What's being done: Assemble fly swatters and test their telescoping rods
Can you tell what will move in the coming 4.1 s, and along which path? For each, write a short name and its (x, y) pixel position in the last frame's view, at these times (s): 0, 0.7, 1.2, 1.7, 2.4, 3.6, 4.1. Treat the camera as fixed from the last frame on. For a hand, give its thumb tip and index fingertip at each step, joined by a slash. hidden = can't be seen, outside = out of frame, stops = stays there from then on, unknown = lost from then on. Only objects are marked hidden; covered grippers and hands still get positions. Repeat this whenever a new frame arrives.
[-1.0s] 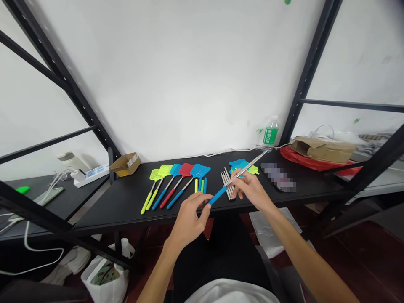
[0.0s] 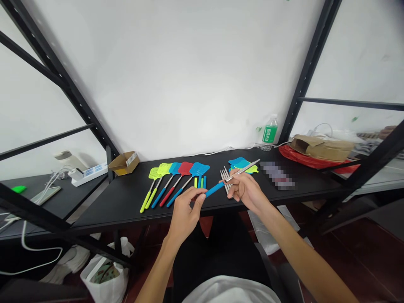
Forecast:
blue swatter handle: (214, 189) (205, 200) (193, 200) (193, 202) (189, 197) (195, 199) (196, 198)
metal telescoping rod: (241, 172) (231, 179) (215, 186) (216, 191) (210, 185) (218, 187) (218, 186)
blue swatter head: (239, 162) (239, 162) (239, 162) (239, 162) (236, 161) (254, 153) (242, 171)
left hand: (205, 195)/(210, 191) (212, 198)/(214, 193) (203, 198)/(205, 193) (205, 199)/(206, 197) (199, 195)/(201, 191) (205, 197)/(207, 194) (205, 196)/(206, 192)
right hand: (232, 174)/(230, 176) (216, 193)/(214, 191) (229, 175)/(226, 182) (225, 180)/(232, 196) (231, 164)/(235, 160) (258, 150)/(257, 156) (247, 178)/(246, 156)

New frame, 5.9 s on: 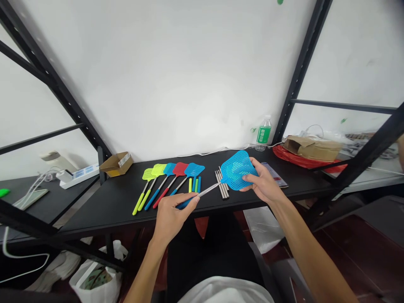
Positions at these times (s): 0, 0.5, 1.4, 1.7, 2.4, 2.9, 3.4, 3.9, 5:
blue swatter handle: (186, 202) (185, 201) (115, 198) (131, 201) (134, 207) stops
metal telescoping rod: (209, 189) (209, 188) (118, 182) (136, 189) stops
blue swatter head: (238, 170) (236, 171) (123, 165) (143, 175) stops
yellow swatter handle: (190, 184) (190, 184) (190, 184) (190, 184) (190, 184) (188, 192) (188, 188) (208, 192) (214, 198)
metal telescoping rod: (222, 179) (222, 179) (222, 179) (222, 179) (222, 179) (224, 181) (243, 158) (237, 175) (232, 182)
left hand: (197, 199)/(199, 196) (196, 198)/(198, 196) (118, 199)/(116, 201) (132, 203)/(130, 205) (181, 195)/(183, 186) (187, 199)/(186, 201) (180, 193)/(185, 189) (200, 197)/(207, 192) (210, 204)/(215, 203)
right hand: (243, 178)/(242, 164) (240, 178)/(238, 165) (241, 169)/(240, 164) (238, 171)/(237, 167) (229, 186)/(231, 189) (231, 187)/(236, 193) (239, 167)/(236, 165) (232, 168)/(221, 181) (240, 168)/(227, 179)

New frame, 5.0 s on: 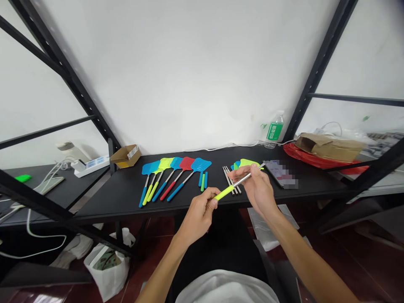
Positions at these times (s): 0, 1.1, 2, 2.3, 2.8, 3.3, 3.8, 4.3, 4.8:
yellow swatter handle: (223, 193) (203, 196) hidden hidden hidden hidden hidden (206, 200) (205, 186)
metal telescoping rod: (247, 177) (216, 178) (217, 177) (216, 177) (220, 180) (220, 184) (224, 188) (221, 184) (220, 173)
yellow swatter head: (249, 163) (246, 164) (226, 167) (236, 162) (245, 153) (246, 154) (248, 156) (243, 155) (247, 153)
left hand: (219, 199)/(223, 198) (210, 192)/(206, 204) (211, 192)/(208, 203) (211, 192)/(209, 202) (213, 194)/(210, 204) (214, 195)/(209, 207) (217, 197)/(218, 210) (216, 196)/(218, 197) (202, 189)/(206, 184)
right hand: (253, 164)/(237, 175) (252, 171)/(248, 167) (232, 174)/(232, 170) (238, 170)/(238, 165) (247, 164)/(245, 160) (249, 165)/(246, 161) (251, 171)/(241, 168) (248, 164)/(243, 160) (245, 163)/(242, 165)

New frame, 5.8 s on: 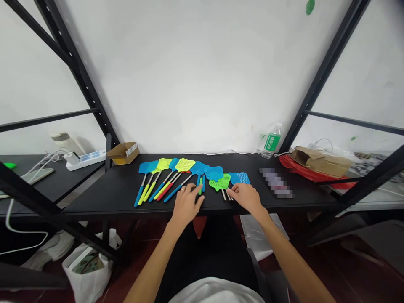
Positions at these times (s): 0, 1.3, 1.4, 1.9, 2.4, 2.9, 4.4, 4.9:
green swatter handle: (201, 186) (224, 189) (224, 189) (222, 193) (216, 197) (200, 184) (207, 188) (208, 189)
metal telescoping rod: (230, 193) (250, 169) (250, 168) (240, 169) (238, 183) (220, 166) (228, 173) (229, 175)
green swatter head: (220, 182) (220, 182) (220, 182) (220, 182) (220, 182) (220, 182) (258, 159) (256, 160)
left hand: (200, 194)/(201, 185) (216, 196)/(221, 194) (216, 196)/(221, 195) (217, 196)/(223, 200) (218, 196)/(216, 208) (200, 186)/(201, 195) (207, 189)/(206, 197) (209, 190)/(207, 198)
right hand: (229, 190)/(233, 193) (239, 172)/(237, 175) (240, 173)/(237, 175) (229, 181)/(220, 179) (236, 176)/(223, 185) (237, 179)/(236, 177) (258, 171)/(262, 172) (254, 171)/(259, 172)

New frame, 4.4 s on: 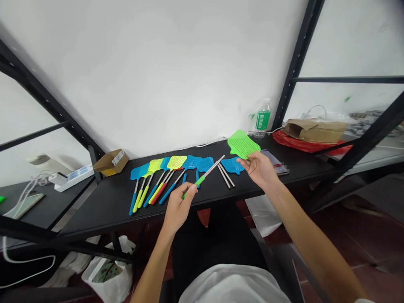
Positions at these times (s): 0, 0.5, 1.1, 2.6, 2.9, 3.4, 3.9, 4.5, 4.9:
green swatter handle: (196, 185) (197, 186) (196, 187) (163, 194) stops
metal telescoping rod: (214, 166) (215, 168) (215, 169) (177, 177) stops
green swatter head: (242, 144) (241, 145) (240, 143) (188, 163) stops
blue swatter handle: (184, 178) (184, 178) (184, 178) (183, 184) (190, 179) (206, 183) (206, 187) (200, 197) (185, 192)
metal telescoping rod: (227, 175) (227, 175) (227, 175) (221, 170) (236, 161) (229, 163) (228, 162) (213, 182) (196, 172)
left hand: (195, 187)/(196, 194) (197, 188)/(197, 195) (192, 187)/(195, 201) (186, 191)/(185, 190) (185, 188)/(187, 181) (197, 191)/(204, 186) (196, 192)/(203, 189) (205, 194)/(210, 196) (189, 187)/(196, 191)
right hand: (247, 156)/(252, 156) (243, 157)/(248, 157) (242, 159)/(250, 162) (223, 177)/(224, 178) (227, 160)/(228, 164) (221, 164)/(223, 167) (217, 168)/(220, 170) (219, 169)/(212, 170) (206, 175)/(204, 168)

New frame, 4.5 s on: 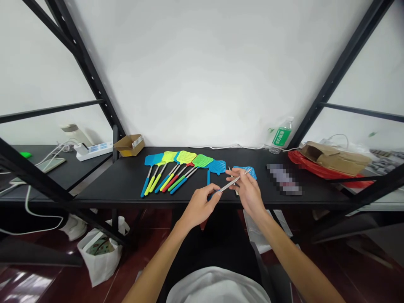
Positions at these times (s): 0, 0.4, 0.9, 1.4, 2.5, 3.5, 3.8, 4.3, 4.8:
blue swatter handle: (214, 194) (200, 185) (196, 184) (195, 184) (202, 191) (199, 190) (200, 191) (182, 180) (181, 183)
metal telescoping rod: (233, 182) (219, 169) (215, 167) (214, 167) (223, 181) (222, 179) (222, 182) (198, 170) (191, 172)
blue swatter head: (217, 167) (217, 167) (217, 168) (217, 168) (252, 166) (251, 165) (251, 166) (219, 157) (197, 160)
left hand: (222, 192)/(225, 195) (209, 181)/(212, 187) (205, 179)/(208, 186) (204, 179)/(206, 187) (212, 189)/(214, 195) (210, 188)/(212, 194) (210, 189)/(211, 197) (191, 178)/(190, 174) (177, 178)/(178, 175)
right hand: (239, 171)/(231, 172) (223, 175)/(220, 168) unknown

